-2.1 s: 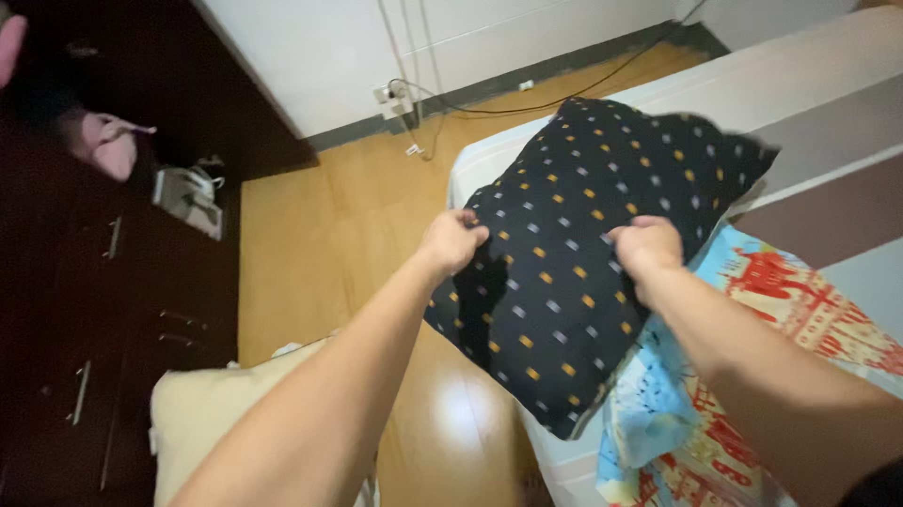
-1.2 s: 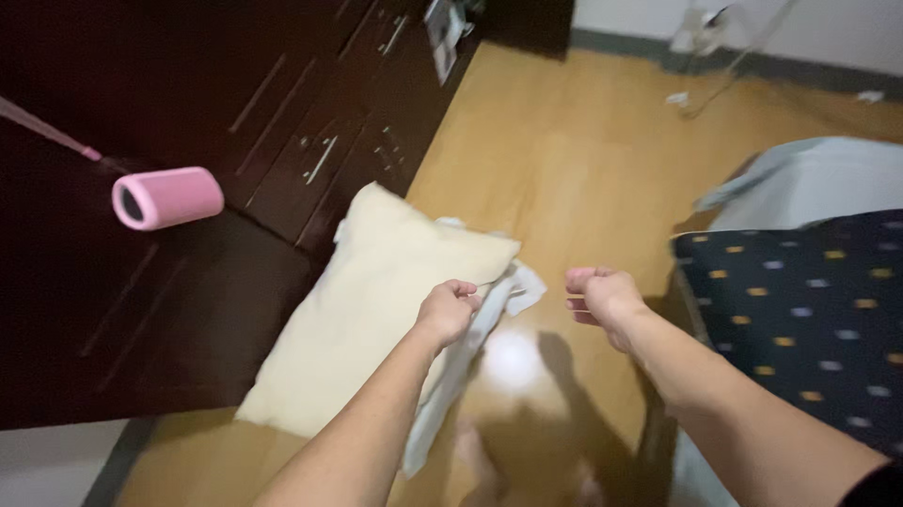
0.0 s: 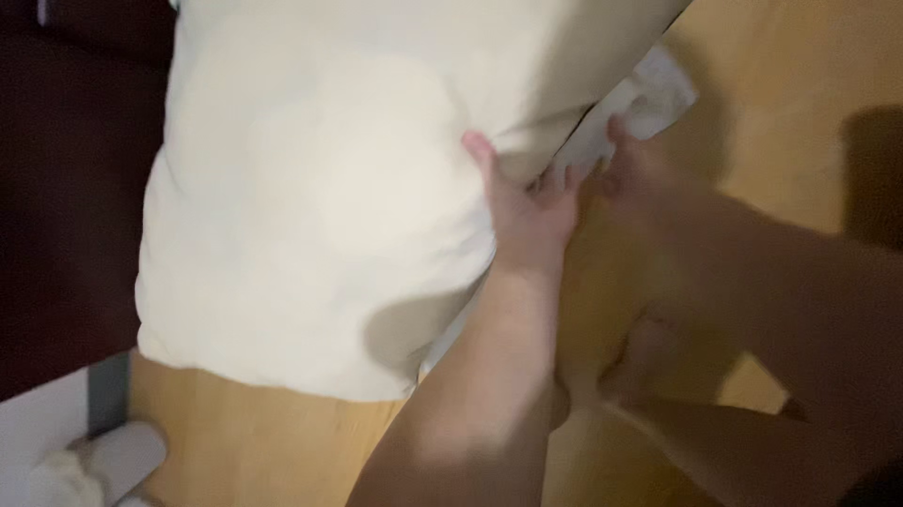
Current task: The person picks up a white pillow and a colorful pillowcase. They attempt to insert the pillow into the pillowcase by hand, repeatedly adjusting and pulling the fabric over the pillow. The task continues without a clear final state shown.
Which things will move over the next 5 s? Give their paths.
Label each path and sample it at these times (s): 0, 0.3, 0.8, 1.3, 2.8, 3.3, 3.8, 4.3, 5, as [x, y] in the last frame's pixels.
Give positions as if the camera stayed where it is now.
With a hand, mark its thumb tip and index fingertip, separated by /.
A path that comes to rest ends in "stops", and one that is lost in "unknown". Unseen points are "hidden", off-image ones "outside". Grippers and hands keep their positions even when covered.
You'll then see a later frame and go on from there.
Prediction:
cream pillow: [353, 169] [354, 166] [360, 84] [228, 145] hidden hidden hidden hidden hidden
white pillow: [600, 141] [602, 108] [540, 186] [533, 166] hidden hidden hidden hidden hidden
left hand: [461, 142]/[518, 131] [471, 93]/[520, 86] [350, 119]/[380, 91] [14, 143]/[99, 134] outside/[704, 35] unknown
right hand: [614, 127]/[596, 144] [611, 40]/[581, 54] [607, 95]/[579, 101] outside/[561, 35] unknown

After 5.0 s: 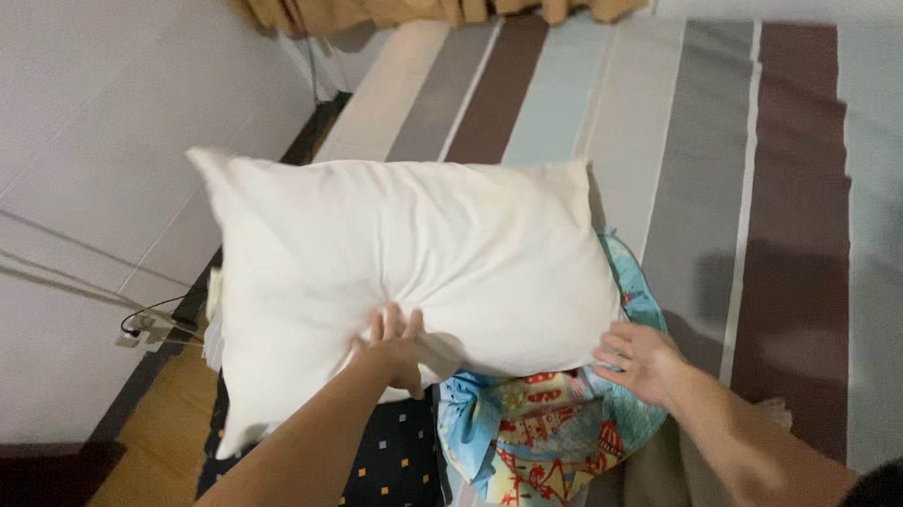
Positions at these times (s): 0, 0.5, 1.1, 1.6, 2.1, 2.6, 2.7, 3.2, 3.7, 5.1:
white pillow: [402, 275] [486, 286] stops
colorful printed pillowcase: [550, 415] [550, 415] [622, 356] [828, 220] outside [802, 186] [742, 193] [697, 148] [725, 73] [880, 132]
left hand: [416, 395]/[417, 310] [474, 352]/[421, 297] [503, 351]/[532, 283] [490, 286]/[518, 232] [804, 291]/[790, 228] outside outside outside outside [471, 3]/[475, 30]
right hand: [623, 325]/[616, 329] [629, 400]/[660, 416] [689, 340]/[675, 351] outside/[859, 90] outside outside outside outside outside outside

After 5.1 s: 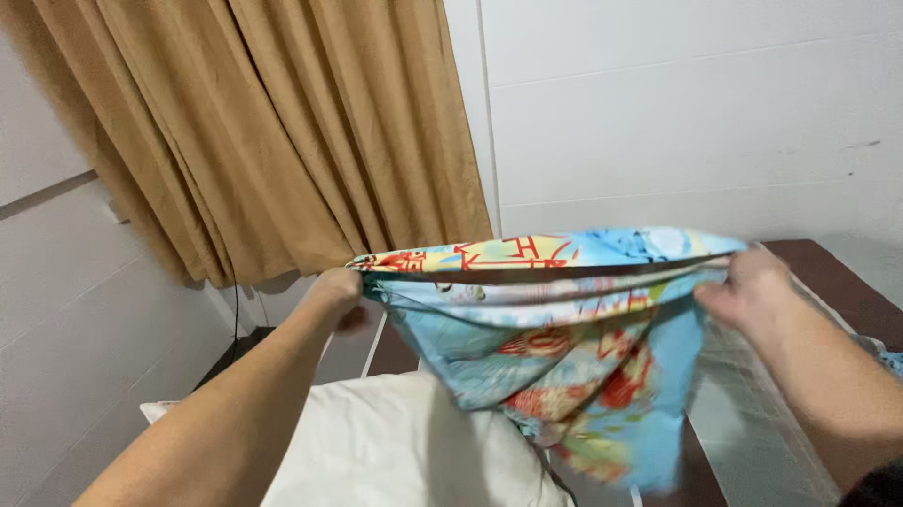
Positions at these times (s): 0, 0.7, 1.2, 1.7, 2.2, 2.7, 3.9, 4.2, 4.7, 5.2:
white pillow: [388, 451] [388, 451] [388, 451] [388, 451] [388, 451] [388, 451] outside [342, 499] [419, 428] [451, 431]
colorful printed pillowcase: [557, 338] [558, 347] [531, 376] [531, 369] [353, 231] [233, 460] [265, 409] [303, 359] [425, 247] [500, 261]
left hand: [364, 271]/[369, 284] [380, 290]/[370, 284] [399, 285]/[421, 291] [419, 364]/[430, 381] [150, 162]/[192, 144] [110, 461]/[107, 472] [201, 405]/[227, 422] [239, 342]/[269, 346] [380, 210]/[395, 228] [411, 224]/[438, 238]
right hand: [724, 245]/[695, 236] [719, 293]/[701, 302] [639, 340]/[639, 349] [599, 275]/[580, 278] [441, 196]/[425, 183] [361, 365]/[362, 372] [288, 420]/[293, 364] [374, 361]/[386, 332] [518, 287]/[545, 264] [575, 241]/[564, 250]

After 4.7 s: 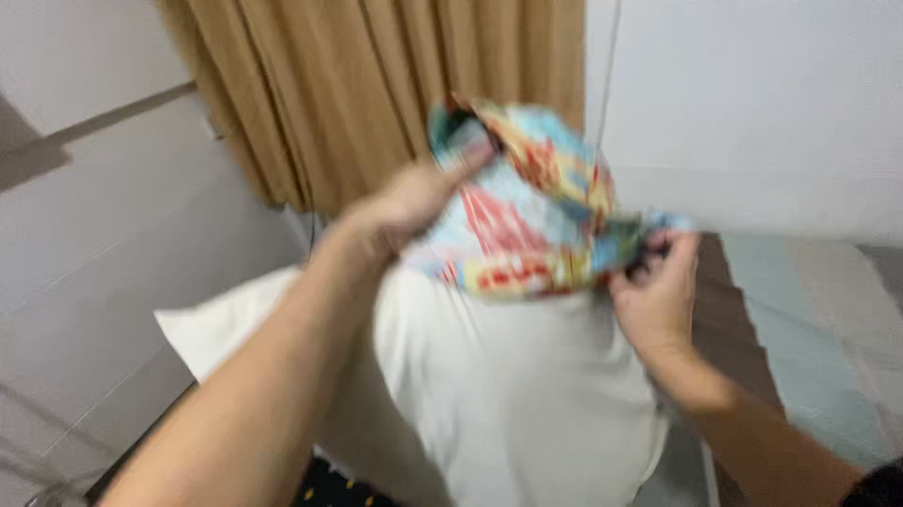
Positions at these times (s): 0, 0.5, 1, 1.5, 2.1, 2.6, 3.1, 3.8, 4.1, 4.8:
white pillow: [487, 387] [515, 395] [502, 389] [469, 397] [445, 422] [445, 422] [445, 422] [492, 381] [502, 396] [534, 394]
colorful printed pillowcase: [522, 204] [600, 231] [543, 228] [454, 287] [394, 293] [400, 325] [399, 331] [493, 224] [572, 239] [575, 222]
left hand: [485, 158]/[492, 180] [510, 177]/[533, 197] [471, 167]/[509, 178] [408, 255]/[431, 249] [321, 252]/[336, 267] [310, 344]/[300, 354] [310, 364]/[298, 367] [410, 190]/[420, 195] [458, 194]/[481, 192] [442, 285]/[471, 296]
right hand: [615, 263]/[655, 243] [696, 221]/[677, 230] [568, 209]/[573, 202] [512, 328]/[517, 299] [441, 370]/[437, 359] [442, 372]/[443, 356] [466, 372]/[467, 364] [512, 318]/[544, 275] [592, 304]/[691, 244] [637, 89]/[658, 43]

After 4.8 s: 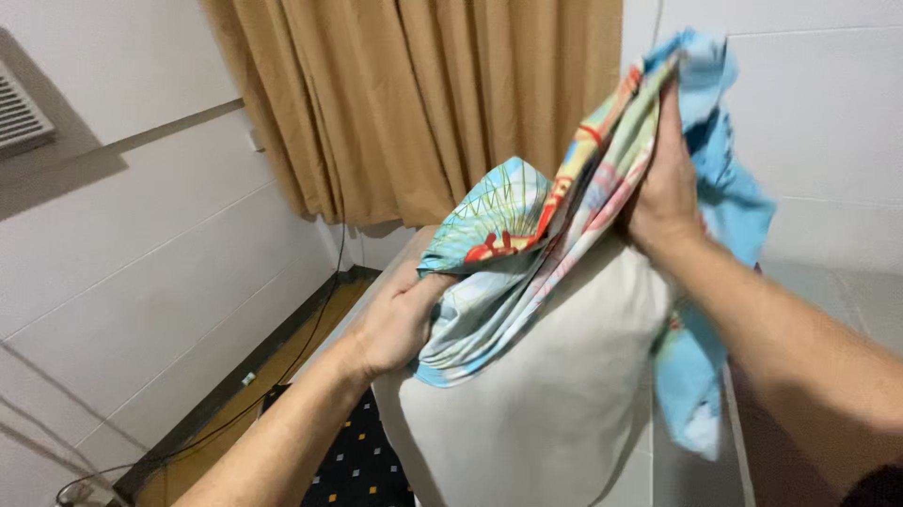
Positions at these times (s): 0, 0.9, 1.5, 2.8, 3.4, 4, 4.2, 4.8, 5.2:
white pillow: [529, 380] [503, 350] [510, 341] [495, 345] [473, 329] [494, 352] [502, 342] [470, 363] [467, 344]
colorful printed pillowcase: [578, 225] [524, 210] [459, 149] [499, 208] [467, 197] [467, 180] [493, 163] [499, 241] [484, 204]
left hand: [452, 273]/[479, 286] [411, 199]/[432, 202] [325, 50]/[350, 51] [496, 238]/[477, 207] [440, 237]/[419, 237] [434, 186]/[435, 181] [384, 174]/[396, 175] [373, 195]/[382, 204] [405, 205]/[412, 215]
right hand: [644, 108]/[670, 66] [558, 253]/[551, 225] [563, 270]/[565, 265] [525, 213]/[527, 199] [703, 174]/[684, 178] [521, 198]/[508, 163] [623, 146]/[626, 128] [611, 315]/[603, 312] [555, 253]/[564, 197]

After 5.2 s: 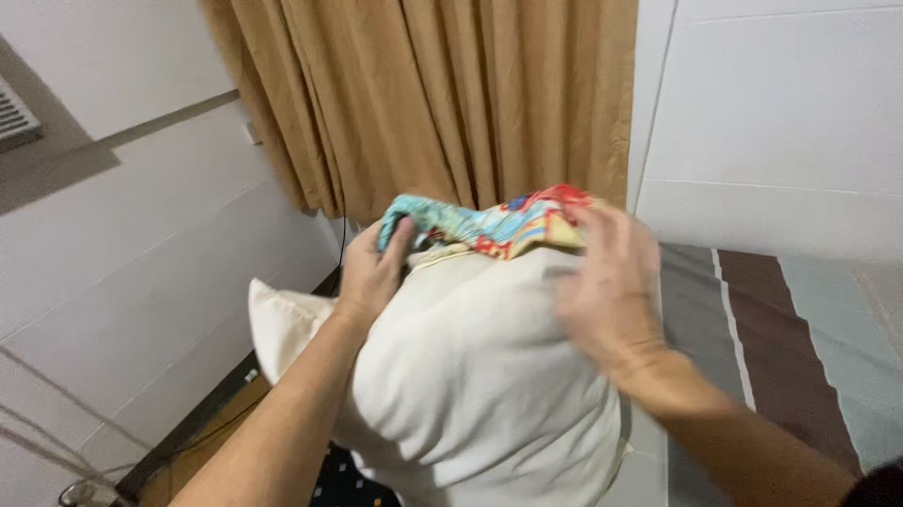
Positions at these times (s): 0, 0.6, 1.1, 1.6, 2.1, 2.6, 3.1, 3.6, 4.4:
white pillow: [480, 373] [493, 379] [512, 379] [504, 375] [500, 377] [495, 384] [503, 383] [496, 404] [505, 413]
colorful printed pillowcase: [494, 223] [510, 237] [517, 242] [495, 252] [485, 269] [470, 287] [475, 281] [499, 315] [497, 312]
left hand: [410, 223]/[417, 232] [348, 274]/[352, 247] [409, 311]/[394, 287] [418, 326]/[435, 285] [426, 382]/[437, 362] [413, 393]/[421, 370] [423, 393]/[424, 380] [408, 391]/[410, 376] [447, 217]/[419, 232]
right hand: [571, 275]/[580, 216] [464, 293]/[479, 274] [490, 263]/[501, 237] [495, 318]/[494, 273] [493, 325]/[471, 313] [499, 339]/[514, 314] [588, 196]/[572, 191] [606, 317]/[596, 318] [598, 313]/[574, 317]

